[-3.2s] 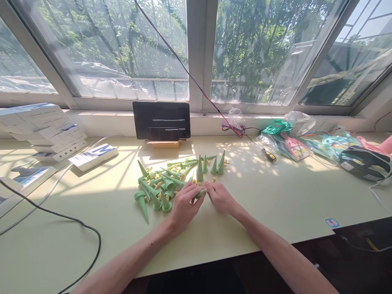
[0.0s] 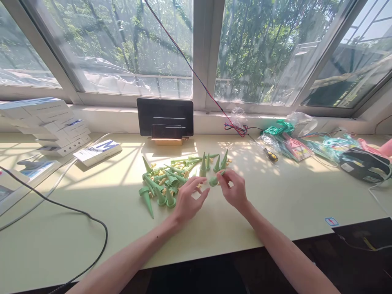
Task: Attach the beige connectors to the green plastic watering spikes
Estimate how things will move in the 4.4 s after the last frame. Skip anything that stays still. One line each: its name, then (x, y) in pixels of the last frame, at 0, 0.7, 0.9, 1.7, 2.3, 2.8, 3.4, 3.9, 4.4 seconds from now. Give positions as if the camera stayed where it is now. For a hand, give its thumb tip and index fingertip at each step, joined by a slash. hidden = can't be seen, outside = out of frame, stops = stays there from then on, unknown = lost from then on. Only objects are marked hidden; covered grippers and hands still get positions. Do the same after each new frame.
green plastic watering spike: (215, 180) (223, 173) (222, 172) (222, 174) hidden hidden hidden hidden hidden
left hand: (208, 189)/(209, 181) (210, 197)/(214, 197) (210, 197)/(213, 197) (209, 199)/(213, 200) (210, 198)/(213, 202) (210, 199)/(213, 203) (210, 202)/(214, 206) stops
right hand: (220, 175)/(219, 180) (225, 166)/(230, 173) (224, 167)/(227, 172) (217, 177)/(214, 176) (213, 183)/(207, 179) (213, 183)/(207, 180) (203, 172)/(204, 161) (201, 168)/(201, 160) (203, 169)/(202, 164)

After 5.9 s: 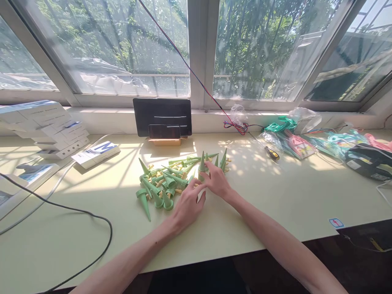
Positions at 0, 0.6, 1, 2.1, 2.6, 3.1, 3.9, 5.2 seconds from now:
green plastic watering spike: (202, 166) (202, 167) (202, 166) (213, 153) (214, 169) (199, 183) (191, 181) (194, 187)
left hand: (203, 192)/(209, 190) (202, 191)/(207, 185) (202, 190)/(207, 187) (204, 192)/(209, 177) (199, 183)/(202, 179) (203, 182)/(200, 187) (189, 173)/(192, 180) (195, 179)/(196, 188)
right hand: (202, 172)/(201, 168) (202, 173)/(201, 171) (202, 172)/(201, 172) (210, 163)/(209, 158) (209, 181)/(212, 178) (198, 198)/(200, 192) (202, 193)/(199, 185) (201, 194)/(194, 190)

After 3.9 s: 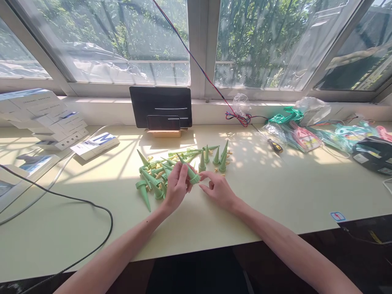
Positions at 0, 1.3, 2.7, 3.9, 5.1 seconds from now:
left hand: (188, 166)/(192, 173) (195, 171)/(195, 180) (192, 168)/(194, 175) (198, 170)/(199, 172) (207, 181)/(205, 175)
right hand: (202, 185)/(198, 177) (201, 186)/(194, 182) (207, 176)/(204, 179) (208, 177)/(204, 173) (211, 177)/(207, 172)

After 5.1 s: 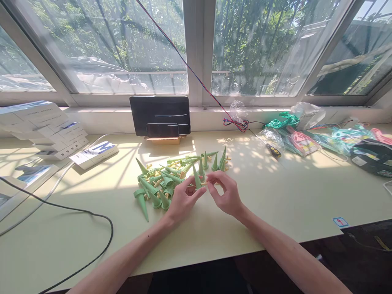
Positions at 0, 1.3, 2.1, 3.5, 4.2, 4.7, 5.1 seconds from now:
left hand: (206, 188)/(205, 181) (206, 186)/(206, 183) (206, 188)/(201, 188) (207, 191)/(198, 190) (207, 190)/(198, 191) (205, 187)/(202, 182) (205, 186)/(198, 177)
right hand: (210, 184)/(206, 179) (208, 184)/(206, 177) (209, 183)/(206, 177) (208, 185)/(207, 185) (208, 186)/(208, 187) (207, 184)/(206, 183) (212, 178)/(209, 178)

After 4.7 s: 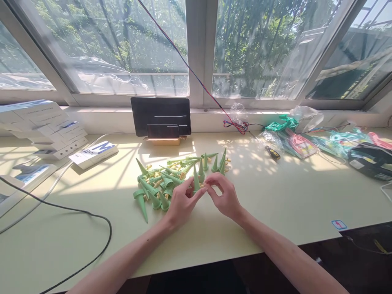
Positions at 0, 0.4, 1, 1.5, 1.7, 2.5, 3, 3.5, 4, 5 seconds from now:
green plastic watering spike: (196, 180) (197, 179) (203, 176) (205, 176) (204, 179) (205, 182) stops
right hand: (207, 186)/(206, 185) (212, 180)/(210, 179) (206, 182)/(205, 186) (206, 182)/(207, 187) (208, 180)/(209, 190) (208, 181)/(215, 194) stops

